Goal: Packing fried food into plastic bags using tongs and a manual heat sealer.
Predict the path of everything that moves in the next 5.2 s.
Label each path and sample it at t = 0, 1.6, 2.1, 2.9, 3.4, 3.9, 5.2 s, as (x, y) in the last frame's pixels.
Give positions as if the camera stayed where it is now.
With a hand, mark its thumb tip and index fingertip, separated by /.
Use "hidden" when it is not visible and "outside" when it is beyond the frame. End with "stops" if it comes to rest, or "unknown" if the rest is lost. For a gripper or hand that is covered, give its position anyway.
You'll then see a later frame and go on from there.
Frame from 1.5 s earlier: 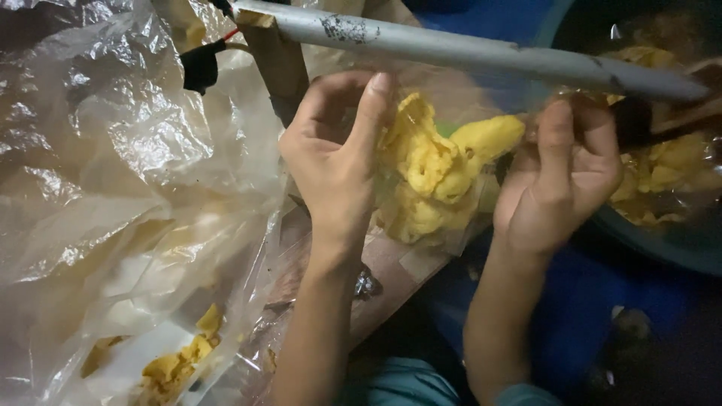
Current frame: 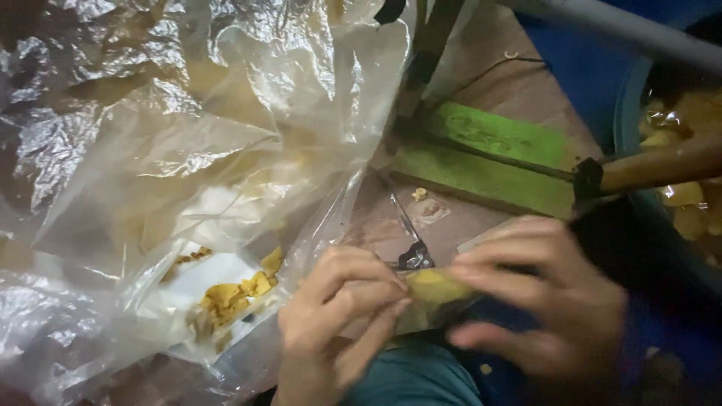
small clear bag filled with yellow chips: (432, 295) (595, 335) hidden hidden hidden hidden hidden
small empty clear plastic bag: hidden hidden hidden hidden (226, 368) (234, 368) (288, 388)
left hand: (408, 301)/(403, 294) (421, 376)/(425, 365) unknown
right hand: (461, 335)/(468, 280) (650, 295)/(623, 295) outside (428, 371)/(411, 346) (247, 389)/(231, 364) (268, 383)/(243, 387) (305, 369)/(312, 361)

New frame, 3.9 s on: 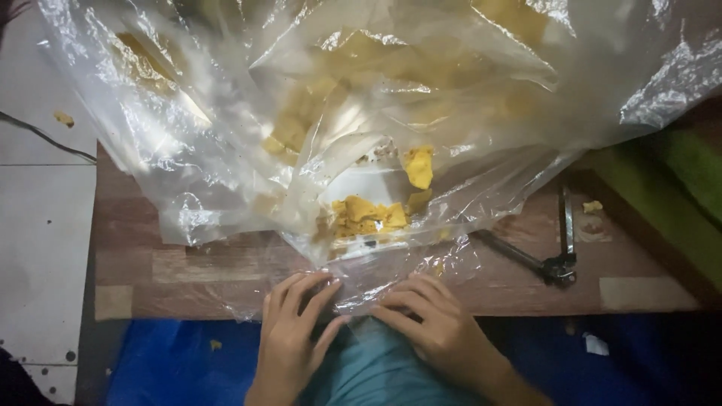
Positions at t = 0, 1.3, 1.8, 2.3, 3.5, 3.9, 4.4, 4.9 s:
small empty clear plastic bag: (363, 288) (410, 332) (416, 335) (437, 354) (441, 338) (428, 331) (425, 331) (421, 325)
left hand: (347, 318)/(337, 283) (444, 369)/(405, 323) (396, 321)/(401, 320) (441, 343)/(405, 355) (436, 356)/(437, 287) (466, 340)/(426, 304) (480, 359)/(422, 296) (410, 312)/(412, 300)
right hand: (397, 318)/(373, 309) (422, 321)/(430, 316) (439, 322)/(430, 312) (432, 330)/(431, 325) (438, 314)/(433, 302) (423, 300)/(418, 286) (414, 299)/(412, 280) (524, 291)/(563, 240)

